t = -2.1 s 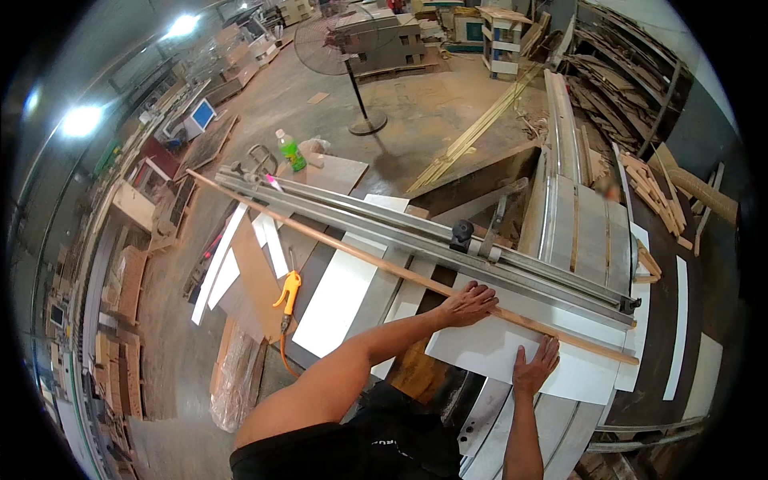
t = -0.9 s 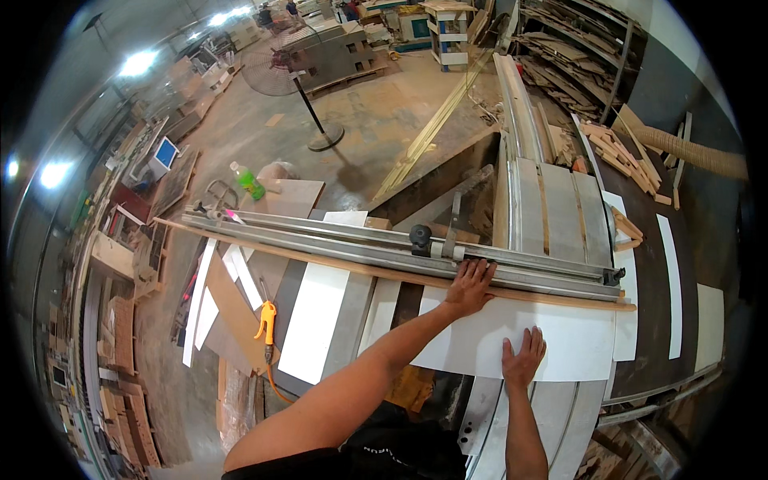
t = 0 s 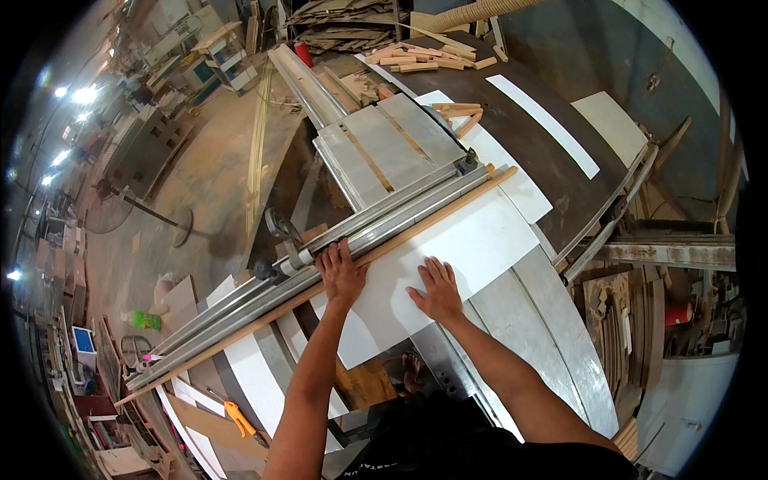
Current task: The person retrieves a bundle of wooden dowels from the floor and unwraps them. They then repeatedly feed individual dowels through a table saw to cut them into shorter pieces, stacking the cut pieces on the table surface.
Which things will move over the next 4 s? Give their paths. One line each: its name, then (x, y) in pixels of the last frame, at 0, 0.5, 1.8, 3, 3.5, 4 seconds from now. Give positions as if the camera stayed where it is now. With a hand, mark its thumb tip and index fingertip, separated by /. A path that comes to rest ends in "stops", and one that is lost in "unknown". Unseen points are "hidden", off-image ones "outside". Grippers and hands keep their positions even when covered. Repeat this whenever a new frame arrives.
left hand: (365, 265)/(344, 239) (362, 267)/(345, 240) (360, 274)/(339, 241) (312, 302)/(303, 301) stops
right hand: (411, 289)/(422, 267) (412, 289)/(424, 268) (447, 206)/(466, 204) (448, 207)/(476, 198) stops

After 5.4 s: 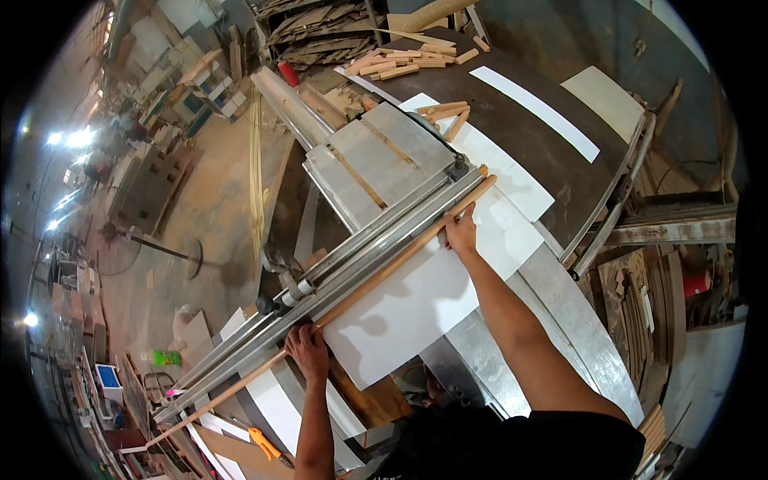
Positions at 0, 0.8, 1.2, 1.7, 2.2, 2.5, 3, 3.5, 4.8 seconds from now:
long wooden dowel: (317, 326) (302, 329) (301, 331) (335, 312) (334, 311) (334, 309) (336, 310) (339, 306) (344, 295)
left hand: (319, 331)/(308, 325) (323, 324)/(303, 323) (354, 304)/(327, 291) (393, 277)/(373, 248) (396, 272)/(370, 248) (398, 271)/(371, 249) (397, 270)/(371, 249) (394, 267)/(371, 245) (388, 268)/(359, 246)
right hand: (448, 215)/(475, 204) (457, 209)/(475, 203) (458, 208)/(471, 205) (459, 215)/(483, 205) (457, 215)/(483, 205) (457, 213)/(484, 204) (461, 208)/(484, 201) (459, 204)/(483, 197) (451, 203)/(473, 197)

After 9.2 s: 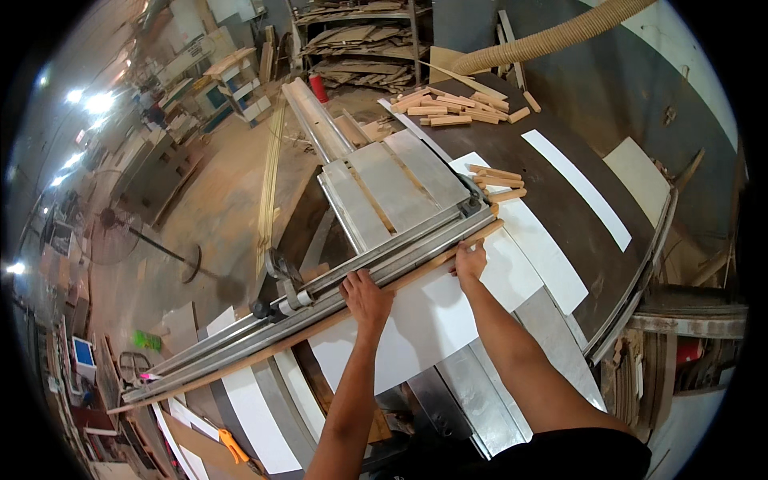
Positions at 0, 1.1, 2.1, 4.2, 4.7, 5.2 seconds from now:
long wooden dowel: (322, 325) (305, 340) (259, 382) outside hidden hidden
left hand: (389, 292)/(368, 275) (399, 302)/(376, 281) (301, 401)/(284, 405) unknown
right hand: (462, 242)/(483, 237) (475, 252)/(497, 246) (526, 293)/(528, 298) (528, 263)/(523, 259) outside/(632, 23) unknown

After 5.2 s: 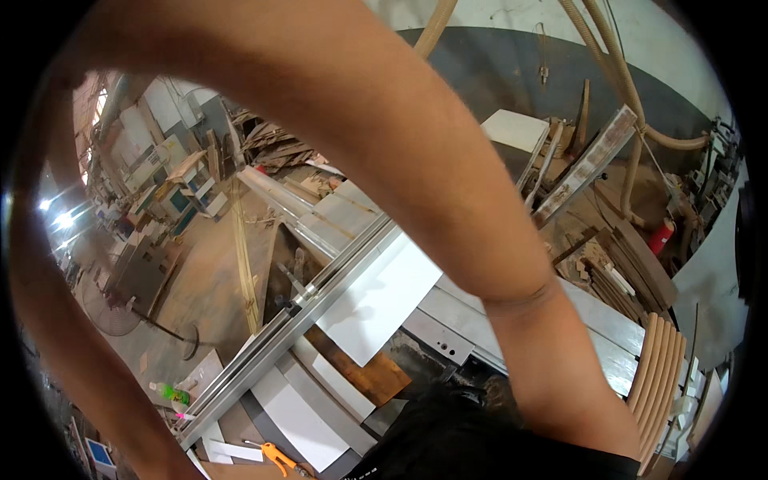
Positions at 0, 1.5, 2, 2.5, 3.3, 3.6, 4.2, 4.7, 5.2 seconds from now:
long wooden dowel: hidden (460, 275) (456, 249) (454, 249) (458, 222) (452, 216) (453, 214) (449, 204) (447, 208)
metal flip stop: (294, 276) (294, 276) (294, 276) (294, 276) (294, 276) (305, 272) (333, 301) stops

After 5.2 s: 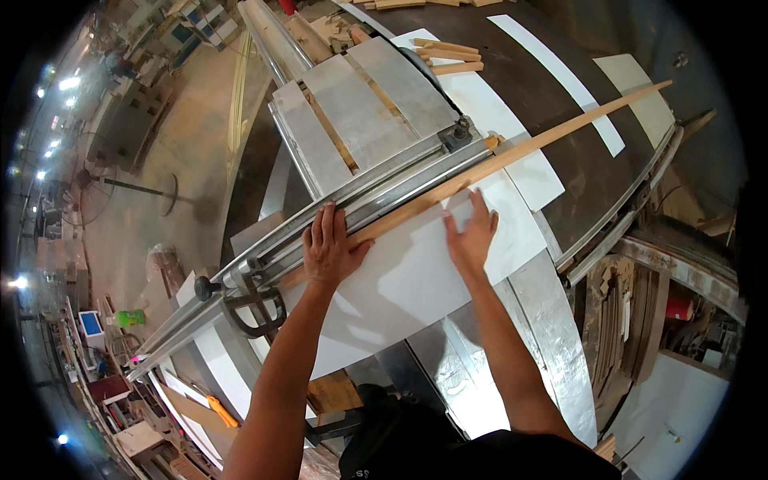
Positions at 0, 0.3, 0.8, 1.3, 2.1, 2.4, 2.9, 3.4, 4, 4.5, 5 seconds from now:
right hand: (453, 212)/(480, 187) (516, 148)/(517, 129) (514, 141)/(517, 132) (522, 132)/(528, 130) (525, 278)/(528, 271) (570, 169)/(572, 159) (476, 215)/(490, 192) (482, 210)/(495, 189) (474, 215)/(488, 194) (473, 215)/(487, 194) (528, 149)/(532, 129)

